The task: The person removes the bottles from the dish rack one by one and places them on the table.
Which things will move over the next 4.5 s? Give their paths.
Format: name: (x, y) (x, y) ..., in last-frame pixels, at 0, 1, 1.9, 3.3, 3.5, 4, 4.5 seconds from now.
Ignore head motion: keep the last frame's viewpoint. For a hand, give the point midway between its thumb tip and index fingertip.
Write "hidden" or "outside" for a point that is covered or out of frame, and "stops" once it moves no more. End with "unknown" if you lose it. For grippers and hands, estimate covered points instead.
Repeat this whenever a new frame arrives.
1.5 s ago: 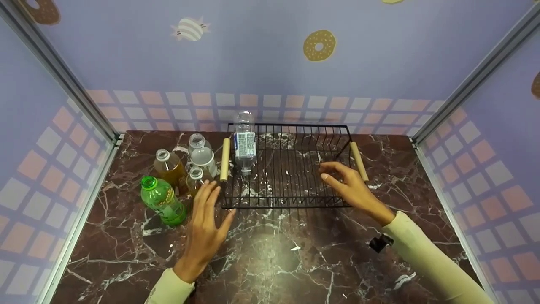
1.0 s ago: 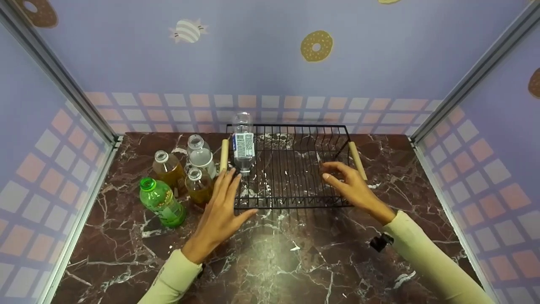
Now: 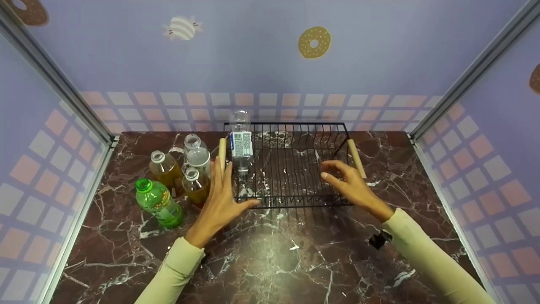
right hand: (319, 165) (318, 163) (308, 152) (279, 144) (275, 143) (264, 144) (251, 144)

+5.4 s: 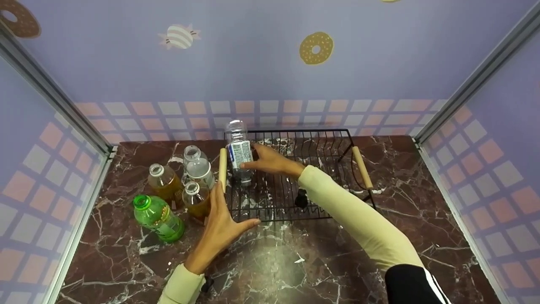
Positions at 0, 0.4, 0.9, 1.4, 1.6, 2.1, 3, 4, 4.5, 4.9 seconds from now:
empty clear plastic bottle with blue and white label: (240, 152) (243, 153) (265, 150) (284, 153) (290, 156) (306, 160) (310, 166) (307, 167) (304, 169) (303, 172)
left hand: (235, 196) (235, 196) (236, 196) (236, 195) (235, 196) (236, 196) (237, 198) (249, 200) (252, 198) (255, 196)
right hand: (241, 150) (245, 155) (266, 156) (286, 160) (293, 163) (309, 166) (316, 170) (316, 170) (313, 172) (313, 173)

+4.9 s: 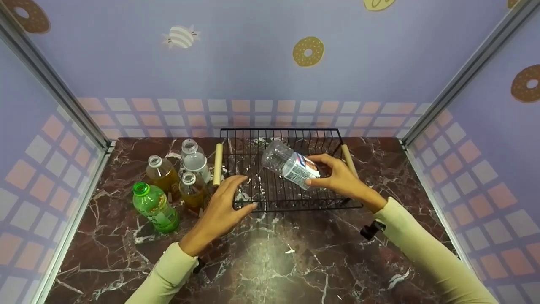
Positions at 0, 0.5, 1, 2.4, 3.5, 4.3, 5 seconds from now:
empty clear plastic bottle with blue and white label: (294, 165) (293, 170) (293, 172) (290, 181) (288, 184) (288, 181) (284, 177)
left hand: (249, 188) (255, 184) (258, 178) (269, 181) (276, 186) (276, 185) (271, 182)
right hand: (303, 168) (303, 167) (302, 167) (295, 177) (292, 181) (295, 174) (304, 163)

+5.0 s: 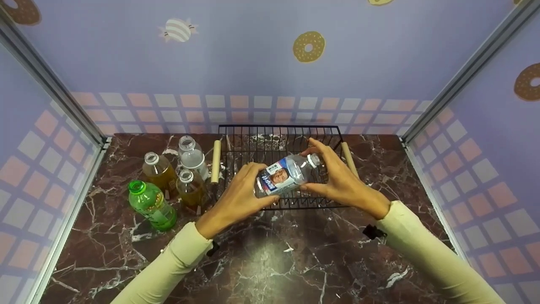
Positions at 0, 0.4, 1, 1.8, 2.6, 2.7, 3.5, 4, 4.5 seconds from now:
empty clear plastic bottle with blue and white label: (283, 175) (280, 175) (277, 190) (275, 210) (276, 220) (278, 221) (284, 229) stops
left hand: (270, 180) (269, 183) (268, 197) (272, 213) (273, 224) (274, 225) (280, 232) stops
right hand: (303, 161) (305, 162) (305, 167) (303, 170) (302, 172) (303, 173) stops

